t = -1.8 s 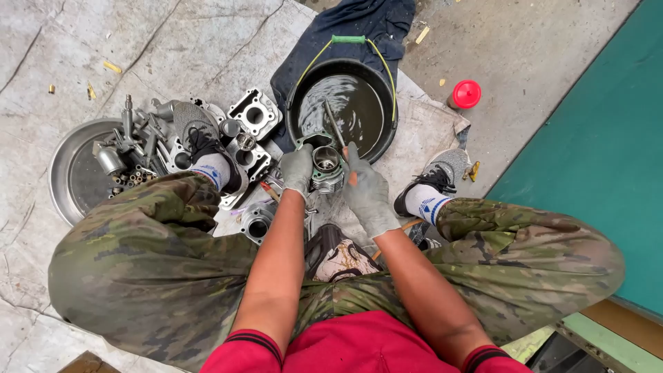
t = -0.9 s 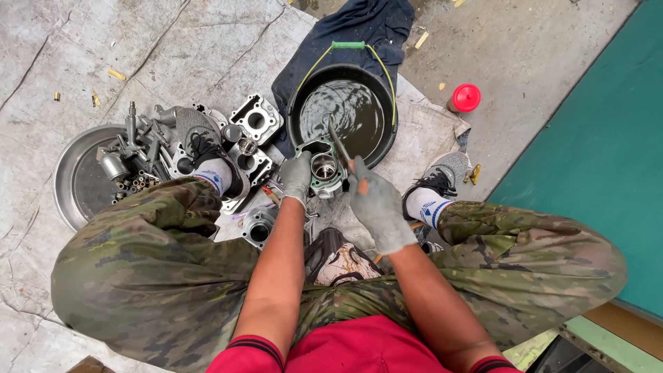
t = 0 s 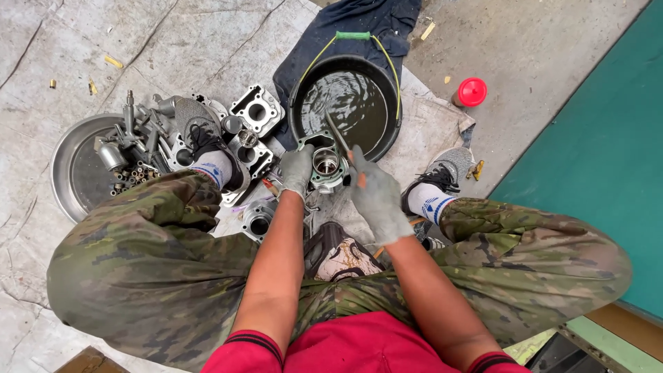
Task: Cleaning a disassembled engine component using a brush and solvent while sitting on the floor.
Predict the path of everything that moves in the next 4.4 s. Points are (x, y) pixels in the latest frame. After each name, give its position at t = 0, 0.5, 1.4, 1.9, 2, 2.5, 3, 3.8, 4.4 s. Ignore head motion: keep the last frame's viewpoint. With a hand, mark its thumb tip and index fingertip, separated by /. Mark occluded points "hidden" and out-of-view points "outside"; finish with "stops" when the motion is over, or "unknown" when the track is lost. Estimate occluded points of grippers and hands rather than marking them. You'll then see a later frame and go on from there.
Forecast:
orange-handled cleaning brush: (341, 141) (363, 142) (338, 141) (328, 129) (335, 141) (354, 155) (350, 148) (345, 135) (365, 141)
right hand: (348, 173)/(349, 148) (366, 162)/(370, 147) (349, 173)/(346, 149) (345, 163)/(342, 139) (348, 175)/(346, 150) (359, 184)/(361, 163) (352, 183)/(357, 161) (350, 168)/(356, 148) (368, 163)/(373, 146)

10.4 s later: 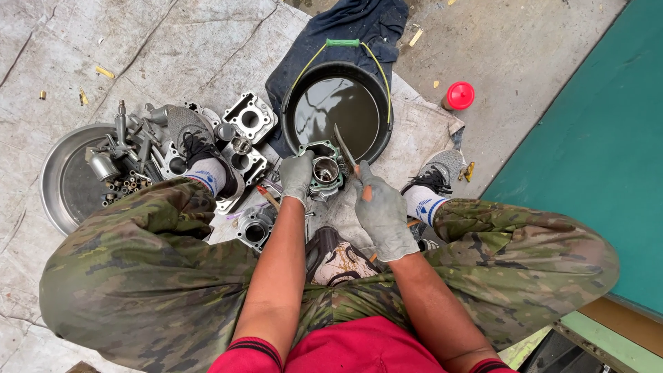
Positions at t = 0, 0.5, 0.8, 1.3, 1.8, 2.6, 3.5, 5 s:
orange-handled cleaning brush: (347, 152) (346, 149) (340, 156) (357, 149) (340, 156) (335, 146) (341, 155) (339, 140)
right hand: (357, 185)/(359, 165) (355, 179)/(358, 160) (351, 187)/(353, 167) (362, 169)/(365, 155) (349, 194)/(352, 172) (343, 184)/(344, 159) (349, 195)/(349, 171) (348, 175)/(350, 153)

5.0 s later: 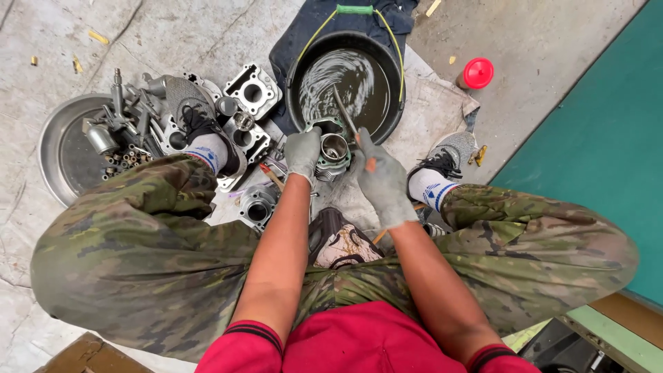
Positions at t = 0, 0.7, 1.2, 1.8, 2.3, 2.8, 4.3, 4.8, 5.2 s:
orange-handled cleaning brush: (347, 117) (345, 115) (338, 125) (353, 112) (364, 117) (347, 131) (353, 134) (370, 121) (351, 119)
right hand: (356, 155)/(358, 131) (355, 148)/(357, 125) (351, 163)/(349, 138) (359, 144)/(361, 121) (371, 150)/(375, 130) (360, 172)/(359, 148) (361, 170)/(363, 148) (376, 147)/(380, 130) (356, 157)/(359, 133)

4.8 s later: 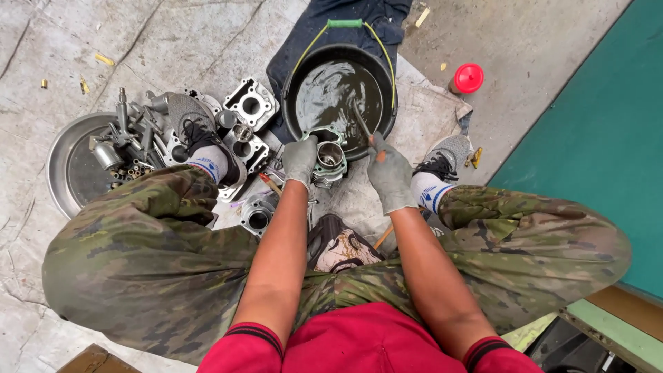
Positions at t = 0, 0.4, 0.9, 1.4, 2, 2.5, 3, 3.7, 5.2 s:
orange-handled cleaning brush: (364, 126) (343, 124) (344, 142) (338, 126) (345, 139) (343, 132) (340, 119) (361, 117) (343, 129)
right hand: (370, 151)/(374, 135) (350, 161)/(352, 138) (355, 179)/(356, 155) (349, 164)/(350, 139) (350, 179)/(354, 152) (347, 166)/(348, 140) (348, 152)/(351, 129) (365, 145)/(368, 124) (348, 164)/(349, 139)

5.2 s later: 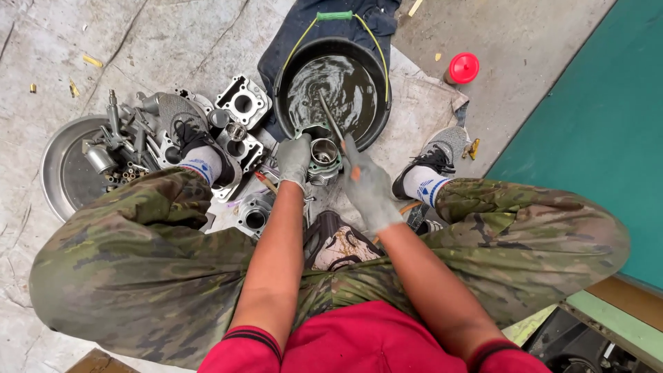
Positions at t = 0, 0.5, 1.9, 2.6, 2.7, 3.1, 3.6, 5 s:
orange-handled cleaning brush: (335, 125) (328, 113) (351, 128) (339, 136) (337, 122) (335, 120) (356, 126) (340, 130)
right hand: (341, 162)/(341, 136) (337, 150)/(338, 124) (358, 146)/(358, 131) (346, 176)/(348, 150) (343, 160)/(346, 136) (345, 158)/(348, 134) (362, 144)/(363, 129) (340, 168)/(350, 150)

